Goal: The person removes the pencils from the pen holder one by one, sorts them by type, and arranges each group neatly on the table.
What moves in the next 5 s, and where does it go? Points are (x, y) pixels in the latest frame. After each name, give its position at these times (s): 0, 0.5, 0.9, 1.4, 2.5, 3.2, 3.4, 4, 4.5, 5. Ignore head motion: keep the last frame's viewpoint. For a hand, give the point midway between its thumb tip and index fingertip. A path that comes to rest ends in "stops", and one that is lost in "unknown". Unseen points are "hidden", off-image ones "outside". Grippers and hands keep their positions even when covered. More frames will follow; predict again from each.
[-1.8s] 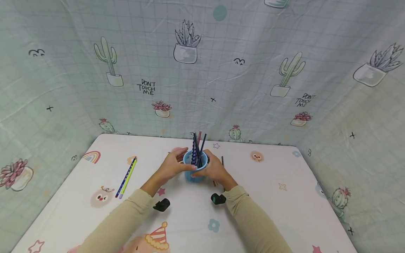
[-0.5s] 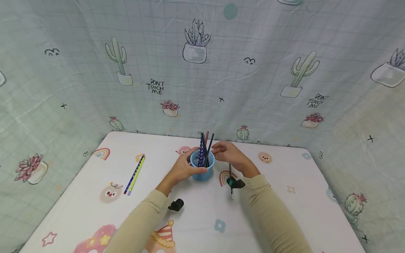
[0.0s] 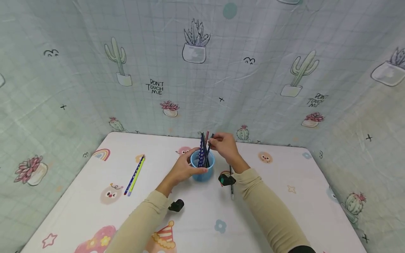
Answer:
red pencil: (206, 147) (205, 148) (206, 148) (205, 148) (235, 120) (242, 141) (242, 144) (240, 157) (240, 165) (238, 171)
right hand: (208, 139) (204, 142) (204, 138) (202, 131) (239, 94) (241, 116) (240, 121) (237, 134) (237, 142) (235, 148)

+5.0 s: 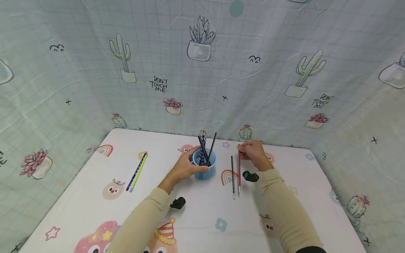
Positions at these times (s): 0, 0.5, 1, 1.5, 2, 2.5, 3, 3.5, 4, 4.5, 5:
red pencil: (239, 170) (238, 174) (237, 176) (235, 177) (235, 178) (235, 178) (234, 178) (234, 178) (234, 178) (234, 178) hidden
left hand: (204, 157) (204, 157) (203, 157) (203, 157) (203, 157) (203, 157) (203, 158) (204, 157) (204, 157) (201, 155) (201, 145)
right hand: (237, 148) (236, 153) (234, 155) (234, 157) (234, 159) (233, 158) (224, 158) (209, 163) (203, 163) stops

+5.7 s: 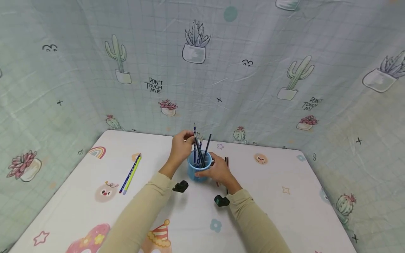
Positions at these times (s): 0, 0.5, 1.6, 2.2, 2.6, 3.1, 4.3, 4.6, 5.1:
blue pencil with white dots: (195, 144) (189, 127) (148, 151) (137, 165) (134, 169) (135, 172) (135, 174) stops
left hand: (193, 136) (185, 117) (148, 141) (139, 157) (138, 161) (135, 166) (139, 162) (153, 159) (179, 156)

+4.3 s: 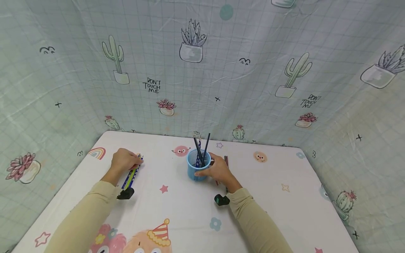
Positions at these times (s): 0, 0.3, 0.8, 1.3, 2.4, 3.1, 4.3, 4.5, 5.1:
dark navy pencil: (206, 148) (206, 148) (206, 148) (206, 148) (206, 148) (206, 146) (228, 129) (231, 131) (235, 142)
left hand: (138, 162) (152, 158) (178, 156) (196, 157) stops
right hand: (197, 164) (197, 164) (197, 164) (196, 163) (208, 151) (205, 135) (228, 110) (230, 112) (234, 124)

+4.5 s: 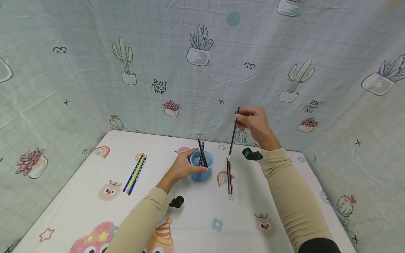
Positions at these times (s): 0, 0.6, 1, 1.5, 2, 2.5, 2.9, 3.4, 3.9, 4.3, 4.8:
dark navy pencil: (234, 134) (238, 145) (238, 154) (237, 163) (236, 171) (234, 174) (234, 176) stops
right hand: (234, 114) (238, 127) (238, 136) (236, 146) (234, 154) (232, 158) (232, 160) stops

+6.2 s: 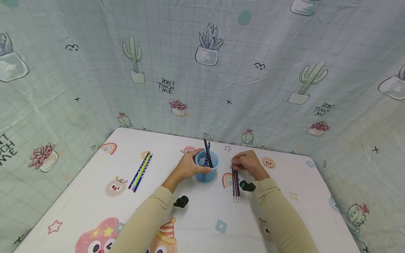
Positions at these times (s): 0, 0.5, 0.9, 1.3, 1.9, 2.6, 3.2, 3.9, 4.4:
left hand: (206, 159) (207, 159) (207, 159) (206, 159) (206, 158) (204, 155) (203, 151) (204, 148) (207, 147)
right hand: (231, 161) (222, 159) (214, 162) (206, 162) stops

